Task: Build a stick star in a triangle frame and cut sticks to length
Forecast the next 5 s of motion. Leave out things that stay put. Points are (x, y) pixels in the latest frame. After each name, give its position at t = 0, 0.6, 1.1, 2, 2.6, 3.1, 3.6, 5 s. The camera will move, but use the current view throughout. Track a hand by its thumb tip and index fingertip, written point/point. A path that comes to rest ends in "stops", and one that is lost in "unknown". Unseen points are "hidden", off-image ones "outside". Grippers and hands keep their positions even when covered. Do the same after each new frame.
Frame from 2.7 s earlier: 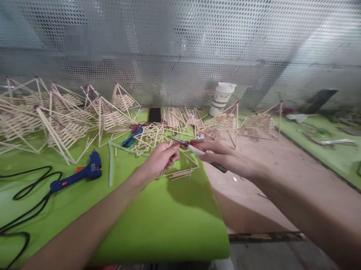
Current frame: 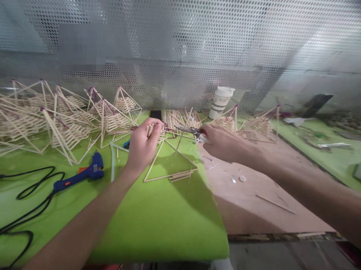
red-handled cutting pliers: (199, 134) (177, 131) (170, 130) (169, 130) (180, 127) (234, 148) (240, 156) (240, 156)
small bunch of wooden sticks: (152, 130) hidden hidden hidden hidden (167, 149) (159, 139) (157, 135)
left hand: (162, 128)/(165, 129) (157, 140)/(159, 144) (154, 136)/(157, 141) (157, 136)/(157, 142) (157, 134)/(157, 138) (173, 150)/(172, 154) (170, 135)/(176, 139) (168, 132)/(171, 140)
right hand: (206, 142)/(203, 138) (190, 132)/(184, 128) (181, 129)/(178, 127) (179, 128)/(177, 126) (194, 127)/(187, 125) (232, 153)/(237, 152) (206, 145)/(204, 148) (199, 174)/(184, 174)

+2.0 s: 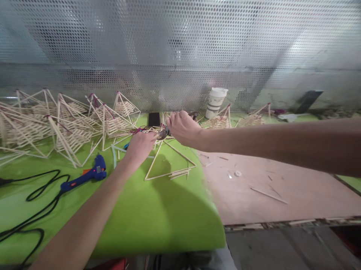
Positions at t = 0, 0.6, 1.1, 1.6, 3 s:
red-handled cutting pliers: (166, 131) (177, 128) (229, 146) (235, 153) (235, 153)
small bunch of wooden sticks: hidden hidden (165, 149) (158, 140) (155, 136)
left hand: (156, 137)/(156, 143) (156, 135)/(156, 139) (171, 150)/(171, 154) (167, 136)/(174, 139) (165, 133)/(168, 140)
right hand: (176, 128)/(174, 127) (190, 127)/(183, 125) (228, 150)/(232, 150) (203, 144)/(201, 147) (196, 171)/(183, 172)

